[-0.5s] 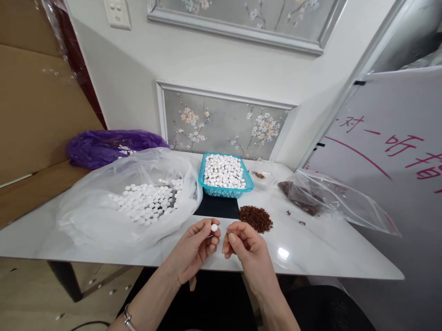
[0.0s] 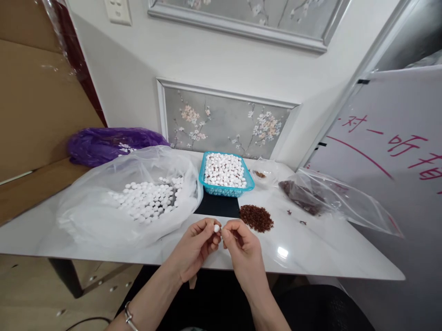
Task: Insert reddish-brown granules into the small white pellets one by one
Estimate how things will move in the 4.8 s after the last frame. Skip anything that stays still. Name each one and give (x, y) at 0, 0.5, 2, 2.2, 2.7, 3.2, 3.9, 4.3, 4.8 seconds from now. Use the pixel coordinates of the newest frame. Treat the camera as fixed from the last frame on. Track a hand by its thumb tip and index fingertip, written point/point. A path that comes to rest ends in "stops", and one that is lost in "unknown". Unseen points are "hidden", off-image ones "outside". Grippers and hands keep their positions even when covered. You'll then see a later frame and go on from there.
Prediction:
small white pellet: (217, 228) (217, 228) (217, 228) (220, 232) (226, 235) (220, 229) (219, 229) (221, 169) hidden
left hand: (216, 222)/(220, 230) (216, 223)/(219, 230) (217, 223)/(215, 221) (220, 228)/(216, 223) (226, 234)/(220, 225) (218, 227)/(217, 223) (218, 228)/(220, 224) (221, 171)/(220, 167) (189, 155)/(191, 152)
right hand: (225, 230)/(224, 238) (224, 230)/(223, 238) (221, 235)/(212, 226) (222, 236)/(212, 228) (226, 239)/(216, 238) (225, 236)/(216, 224) (241, 237)/(234, 229) (275, 230)/(267, 223) (255, 226)/(249, 229)

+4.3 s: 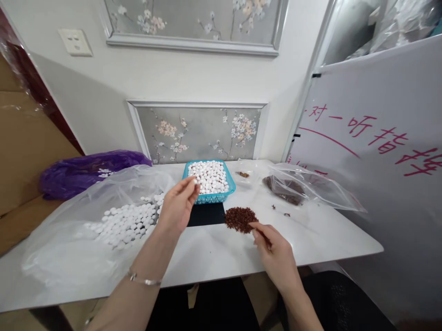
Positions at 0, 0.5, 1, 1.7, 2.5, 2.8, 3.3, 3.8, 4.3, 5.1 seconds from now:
small white pellet: hidden hidden hidden (196, 241) (201, 246) (201, 247) (202, 248) (205, 252) (209, 255) hidden
reddish-brown granule: hidden hidden hidden (213, 242) (205, 245) (204, 245) hidden hidden hidden hidden
left hand: (195, 184)/(195, 180) (158, 176)/(162, 171) (148, 231)/(155, 227) (194, 240)/(199, 237) (200, 239)/(202, 252) (200, 241)/(200, 255) (201, 241)/(202, 255) (205, 247)/(202, 241) (208, 250)/(203, 243) (204, 180)/(201, 171)
right hand: (257, 232)/(250, 226) (241, 231)/(237, 235) (226, 235)/(223, 236) (217, 242)/(216, 247) (210, 245)/(209, 253) (209, 246)/(209, 253) (207, 245)/(203, 241) (207, 253)/(196, 255) (207, 256)/(199, 257) (244, 232)/(239, 231)

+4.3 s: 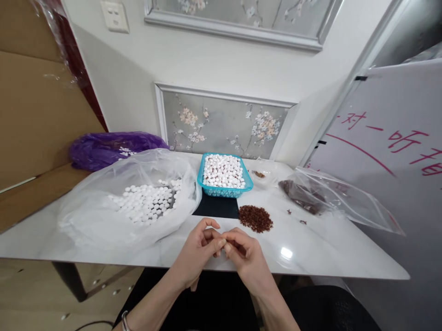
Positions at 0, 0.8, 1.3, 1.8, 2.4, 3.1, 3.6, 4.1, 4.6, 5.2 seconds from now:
left hand: (224, 238)/(219, 231) (226, 171)/(222, 161) (163, 190)/(171, 188) (155, 212)/(161, 216) (164, 193)/(169, 192) (215, 226)/(218, 226) (216, 227)/(218, 230) (216, 229)/(216, 232) (217, 230)/(217, 232) (221, 231)/(214, 223)
right hand: (223, 244)/(215, 243) (256, 228)/(250, 226) (261, 229)/(257, 226) (257, 229)/(254, 227) (260, 231)/(255, 228) (228, 231)/(226, 234) (225, 231)/(223, 237) (227, 231)/(224, 240) (224, 231)/(223, 236) (223, 239)/(211, 234)

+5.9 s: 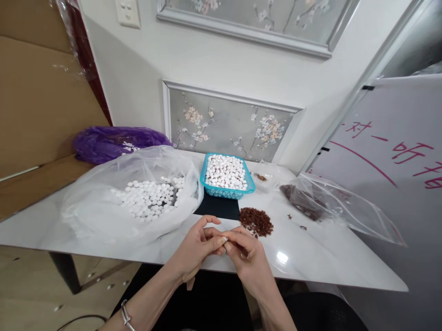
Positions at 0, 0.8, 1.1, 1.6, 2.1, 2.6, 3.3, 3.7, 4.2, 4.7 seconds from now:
small white pellet: hidden hidden hidden (174, 189) (229, 233) (223, 233) (222, 233) (222, 235) stops
reddish-brown granule: hidden hidden hidden hidden (265, 232) (231, 237) (227, 237) (226, 237) (226, 234) hidden
left hand: (227, 237)/(221, 226) (220, 169)/(217, 157) (163, 203)/(169, 205) (174, 191)/(178, 189) (230, 233)/(231, 232) (223, 232)/(226, 229) (222, 232)/(224, 231) (222, 233)/(225, 232) (223, 233)/(226, 233) (225, 236)/(227, 235)
right hand: (226, 243)/(215, 238) (259, 235)/(255, 231) (261, 236)/(256, 232) (269, 232)/(264, 227) (270, 232)/(268, 231) (237, 238)/(233, 236) (231, 237)/(229, 241) (230, 236)/(229, 242) stops

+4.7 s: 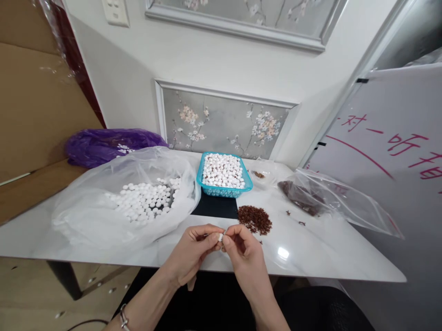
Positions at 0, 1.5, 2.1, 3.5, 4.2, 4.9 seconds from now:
left hand: (222, 236)/(224, 236) (226, 240)/(231, 240) (224, 239)/(223, 221) (225, 174)/(222, 163) (145, 208)/(155, 209) (176, 200)/(179, 199)
right hand: (224, 237)/(226, 240) (228, 239)/(230, 246) (228, 242)/(215, 236) (262, 238)/(258, 240) (265, 237)/(264, 239) (235, 241)/(232, 240)

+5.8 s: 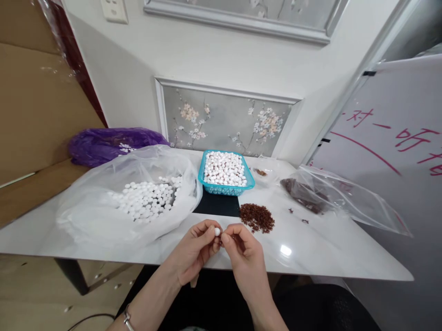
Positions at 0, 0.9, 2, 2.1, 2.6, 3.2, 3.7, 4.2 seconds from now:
small white pellet: (217, 231) (218, 232) (221, 235) (222, 235) (221, 232) (219, 229) (229, 218) (231, 207)
left hand: (217, 229)/(218, 232) (218, 228)/(217, 239) (221, 231)/(218, 223) (222, 233)/(218, 224) (225, 232)/(219, 226) (217, 225)/(218, 221) (227, 218)/(226, 210) (228, 206)/(232, 201)
right hand: (225, 233)/(225, 240) (223, 232)/(223, 239) (224, 238)/(214, 236) (225, 238)/(214, 236) (227, 236)/(215, 237) (247, 232)/(239, 218) (276, 228)/(269, 221) (273, 228)/(266, 222)

